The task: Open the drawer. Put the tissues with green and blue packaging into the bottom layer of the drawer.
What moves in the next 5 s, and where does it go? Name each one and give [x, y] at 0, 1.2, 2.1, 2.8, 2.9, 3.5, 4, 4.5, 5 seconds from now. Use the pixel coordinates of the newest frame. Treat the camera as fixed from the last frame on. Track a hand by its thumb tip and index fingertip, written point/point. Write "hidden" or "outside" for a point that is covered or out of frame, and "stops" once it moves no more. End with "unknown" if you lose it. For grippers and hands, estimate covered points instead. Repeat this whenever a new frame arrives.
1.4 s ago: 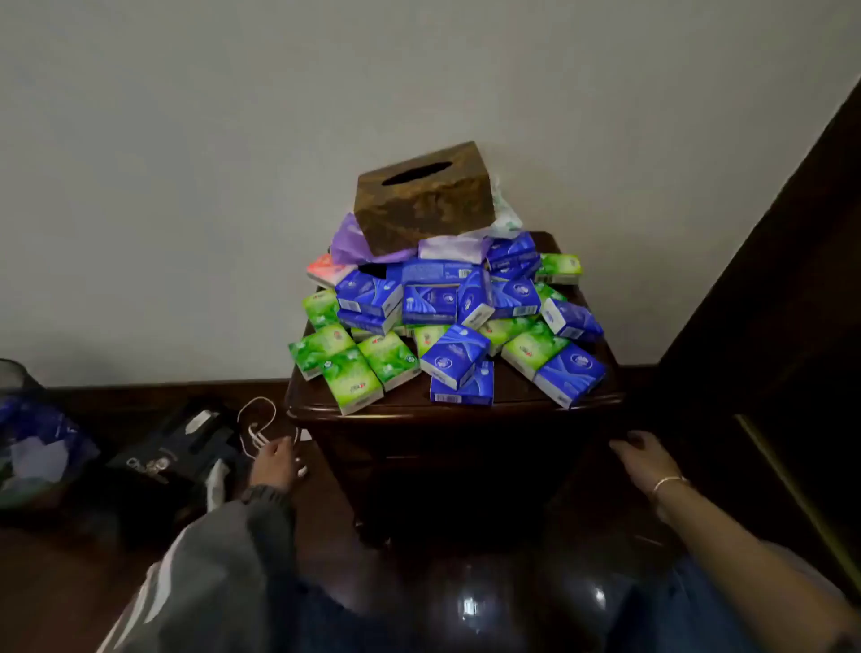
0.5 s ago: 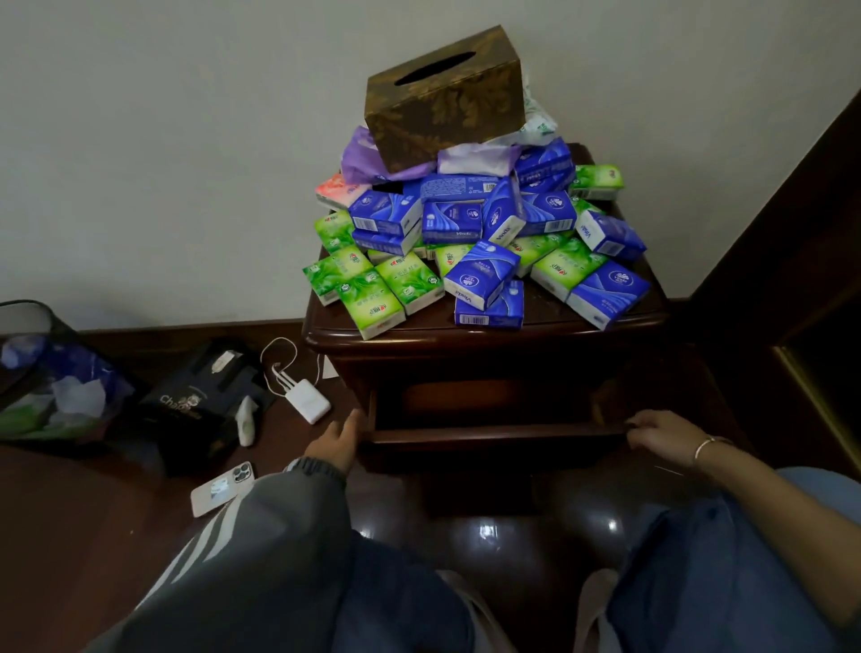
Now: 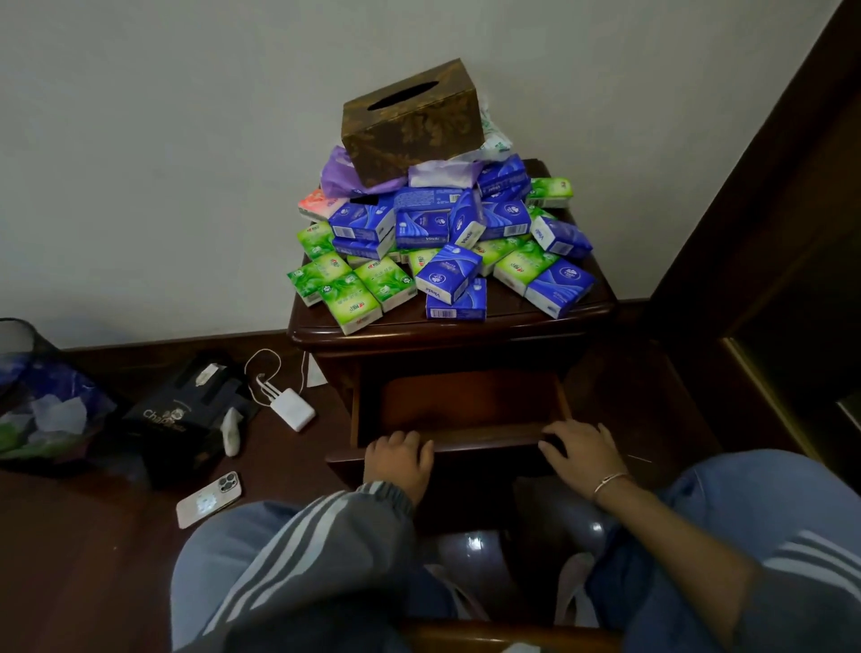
dark wooden drawer: [464, 417] [466, 462] [459, 460] stops
green tissue pack: [316, 277] [316, 277] [322, 272] [313, 309] [325, 314] [291, 298] stops
green tissue pack: [351, 303] [351, 303] [345, 302] [351, 292] [360, 312] [330, 310] stops
blue tissue pack: [448, 272] [448, 272] [448, 272] [448, 272] [448, 272] [447, 271] [478, 238] [457, 282] [458, 289]
blue tissue pack: [459, 304] [459, 304] [459, 304] [459, 304] [459, 304] [459, 304] [459, 304] [459, 304] [431, 301]
left hand: [427, 440]/[417, 442] [429, 482]/[406, 521] [302, 271]/[282, 258] [327, 320]/[330, 318] [338, 316]/[362, 315] [309, 278]/[313, 302] stops
right hand: [541, 440]/[542, 430] [538, 468]/[563, 519] [361, 342]/[354, 286] [358, 318]/[371, 293] [366, 341]/[375, 308] [441, 270]/[464, 238] [456, 252]/[483, 210] [421, 297]/[468, 257] [454, 315]/[448, 268]

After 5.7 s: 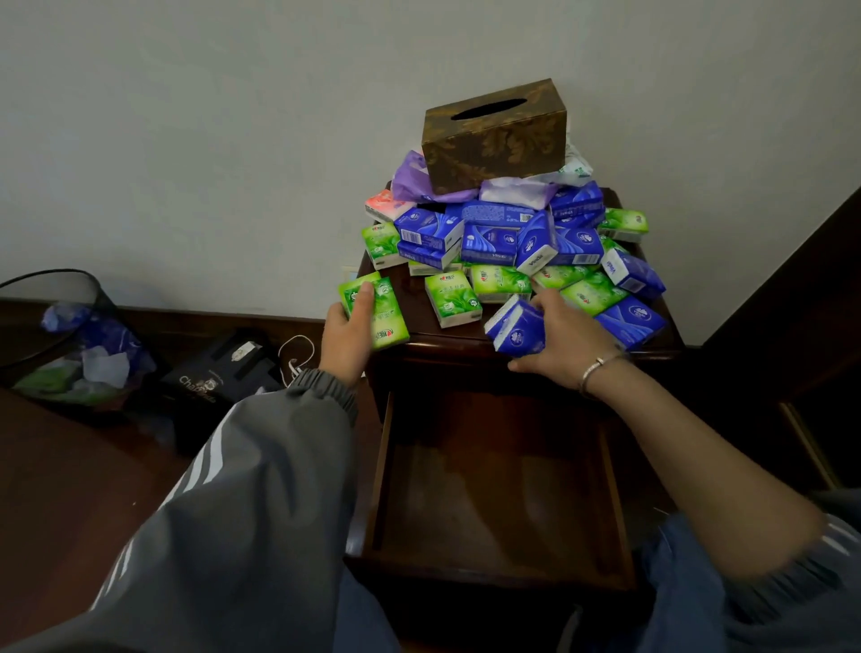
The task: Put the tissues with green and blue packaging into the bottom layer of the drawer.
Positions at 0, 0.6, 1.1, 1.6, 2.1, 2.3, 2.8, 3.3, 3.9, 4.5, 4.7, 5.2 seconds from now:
green tissue pack: [347, 296] [286, 424] [285, 421] [307, 425] hidden hidden hidden hidden hidden hidden hidden hidden
green tissue pack: [383, 314] [319, 435] [318, 431] [336, 435] [384, 462] [435, 455] [404, 472] stops
blue tissue pack: [522, 330] [438, 495] [401, 513] [397, 526] stops
blue tissue pack: [631, 322] [631, 322] [631, 322] [631, 322] [631, 322] [631, 322] [631, 322] [631, 322] [616, 323] [637, 341] [670, 343] [634, 327]
green tissue pack: [592, 294] [592, 294] [592, 294] [592, 294] [592, 294] [592, 294] [592, 294] [592, 294] [592, 294] [601, 294] [596, 304] [565, 316]
left hand: [370, 284]/[370, 303] [305, 407]/[309, 424] [302, 409]/[311, 420] [326, 410]/[331, 425] [382, 428]/[400, 453] [361, 438]/[367, 455] [373, 449]/[392, 474] [372, 455]/[390, 471] [386, 329]/[391, 313] [611, 316]/[604, 287] [614, 323]/[595, 311] [607, 336]/[578, 322]
right hand: [502, 367]/[527, 307] [413, 479]/[427, 497] [399, 508]/[414, 503] [396, 502]/[401, 511] [394, 459]/[393, 453] [442, 452]/[443, 452] [414, 473]/[408, 481] [433, 453]/[426, 469] [638, 343]/[647, 316] [665, 363]/[677, 332] [709, 358]/[718, 329] [671, 349]/[686, 310]

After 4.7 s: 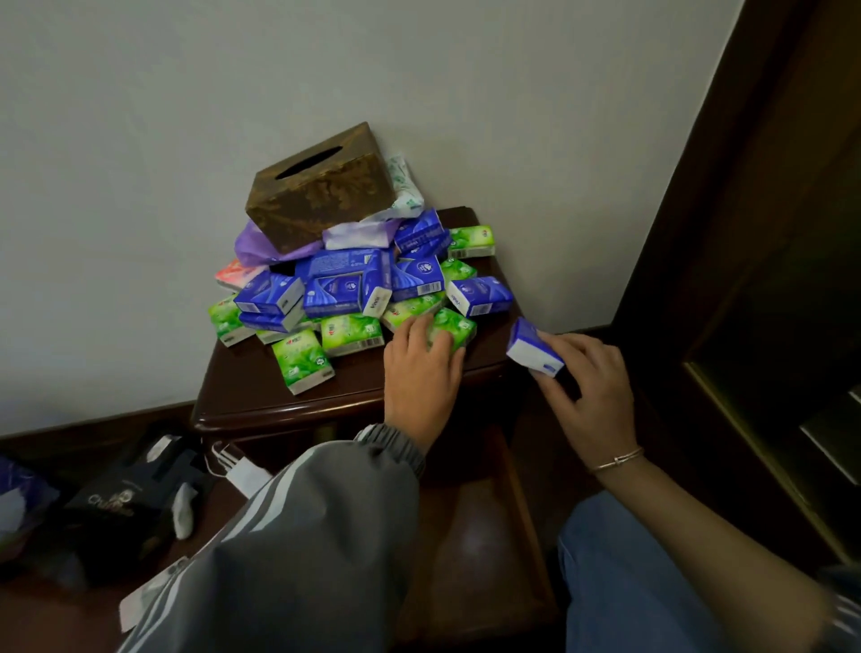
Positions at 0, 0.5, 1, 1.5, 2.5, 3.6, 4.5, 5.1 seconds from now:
blue tissue pack: [534, 347] [497, 341] [394, 374] [261, 361] [246, 376] [246, 373] [192, 472] [247, 526]
green tissue pack: [452, 329] [428, 347] [357, 356] [326, 359] [272, 365] [271, 366] [230, 469] [204, 535]
blue tissue pack: [480, 295] [480, 295] [480, 295] [467, 314] [463, 267] [499, 291] [487, 434] [409, 533]
green tissue pack: [457, 271] [457, 271] [457, 271] [457, 271] hidden [472, 305] [432, 436] [380, 557]
left hand: [460, 348]/[444, 338] [458, 361]/[435, 352] [396, 351]/[416, 358] [254, 342]/[259, 338] [234, 353]/[255, 344] [233, 353]/[251, 344] [169, 457]/[201, 443] [235, 507]/[244, 510]
right hand: [540, 365]/[548, 332] [506, 364]/[508, 323] [443, 416]/[418, 346] [474, 335]/[472, 299] [447, 278]/[473, 254] [473, 315]/[494, 297] [445, 455]/[464, 421] [383, 567]/[407, 539]

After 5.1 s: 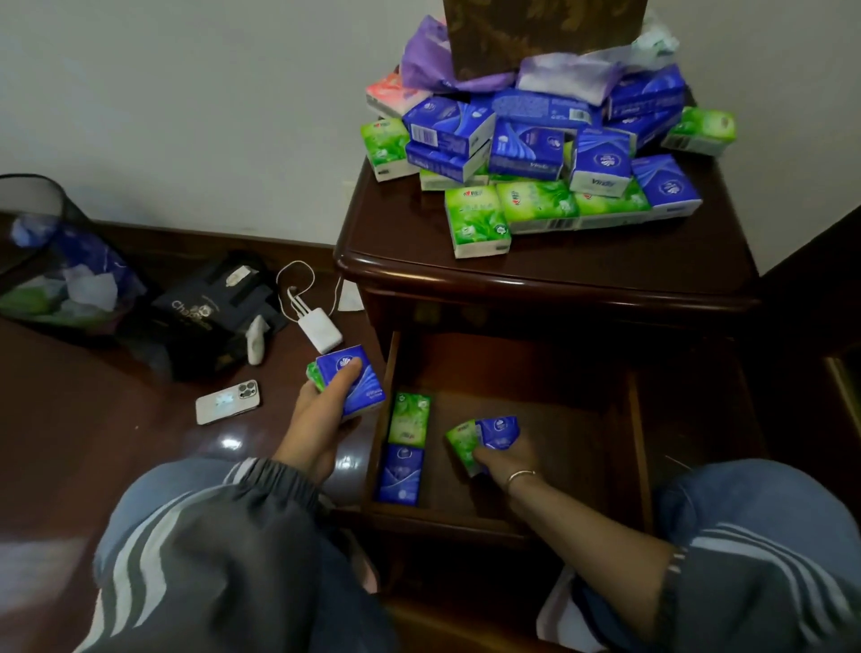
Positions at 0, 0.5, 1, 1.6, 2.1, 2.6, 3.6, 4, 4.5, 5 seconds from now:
blue tissue pack: [351, 378] [354, 374] [355, 375] [361, 375] [370, 376] [371, 373] [378, 376] [416, 395] [463, 406] [509, 449]
green tissue pack: [316, 374] [318, 366] [317, 367] [324, 365] [333, 363] [335, 362] [343, 363] [385, 377] [440, 377] [448, 413]
blue tissue pack: [499, 434] [476, 481] [460, 471] [439, 481] stops
green tissue pack: [467, 446] [454, 453] [452, 427] [452, 427] [452, 427] [452, 428] [444, 428] [446, 445] [446, 445] hidden
left hand: [358, 358]/[357, 363] [362, 353]/[362, 359] [363, 355]/[366, 360] [368, 354]/[368, 359] [377, 355]/[372, 361] [379, 353]/[372, 360] [387, 358]/[381, 363] [424, 365]/[411, 382] [440, 378]/[465, 389] [445, 391]/[435, 403]
right hand: [469, 456]/[492, 437] [452, 460]/[466, 476] [454, 458]/[458, 458] [446, 470]/[448, 478] [447, 482]/[457, 487] [462, 443]/[473, 447] [448, 452]/[451, 416] [423, 408]/[428, 394] [462, 423]/[474, 405] [511, 469]/[519, 454]

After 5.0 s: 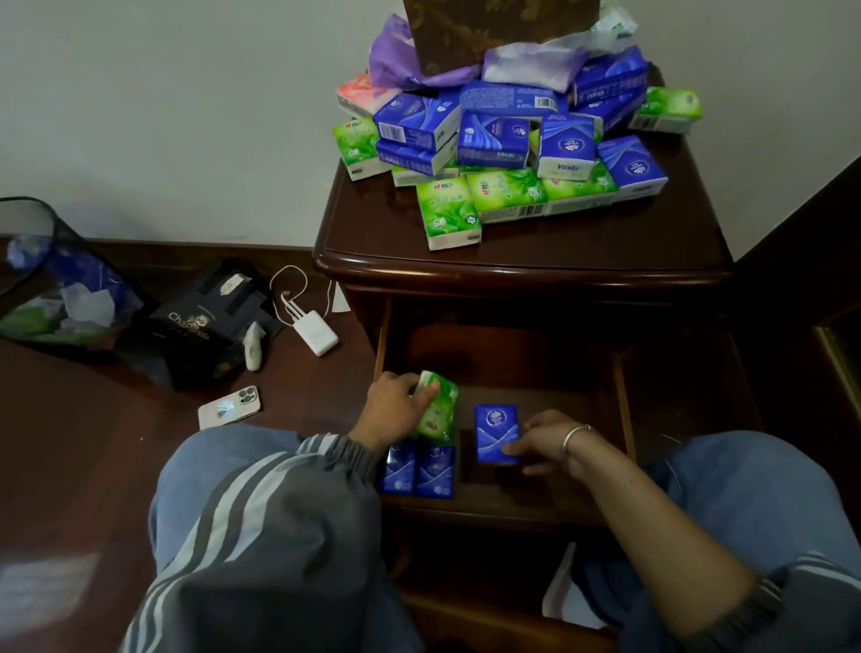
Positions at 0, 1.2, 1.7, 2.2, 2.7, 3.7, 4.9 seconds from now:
blue tissue pack: [496, 434] [447, 471] [435, 468] stops
green tissue pack: [448, 213] [448, 213] [448, 213] [448, 213] [448, 220] [527, 166] [454, 225]
green tissue pack: [506, 194] [506, 194] [506, 194] [506, 194] [506, 194] [557, 181] [473, 241]
left hand: [433, 382]/[425, 394] [428, 397]/[434, 378] [421, 387]/[439, 363] [417, 237]/[413, 211] [467, 218]/[435, 227] [535, 192]/[533, 111] [479, 246]/[440, 196]
right hand: [501, 453]/[507, 438] [452, 476]/[457, 463] [457, 460]/[448, 442] [656, 271]/[673, 232] [645, 273]/[661, 238] [679, 247]/[684, 224] [678, 248]/[680, 226]

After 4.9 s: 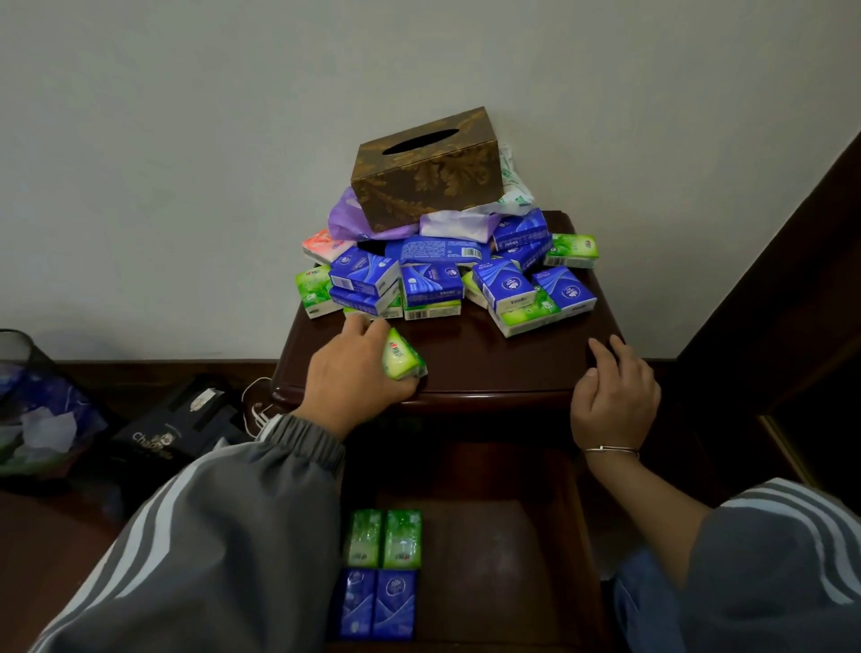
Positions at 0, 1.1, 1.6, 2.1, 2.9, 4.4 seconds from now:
green tissue pack: [398, 355] [394, 356] [391, 355] [362, 403] [307, 490] [446, 534]
green tissue pack: [418, 366] [412, 358] [410, 358] [386, 383] [337, 482] [470, 558]
blue tissue pack: [565, 289] [583, 253] [476, 278] [508, 503] [442, 591] [435, 605]
blue tissue pack: [503, 284] [503, 284] [493, 380] [478, 526] hidden hidden
left hand: [419, 375]/[385, 332] [412, 368]/[373, 340] [411, 369]/[372, 339] [402, 408]/[362, 382] [343, 486]/[307, 491] [352, 513]/[332, 519]
right hand: [592, 368]/[594, 346] [571, 259]/[580, 256] [471, 284]/[495, 268] [517, 522]/[484, 494] [444, 608]/[442, 587] [458, 516]/[456, 506]

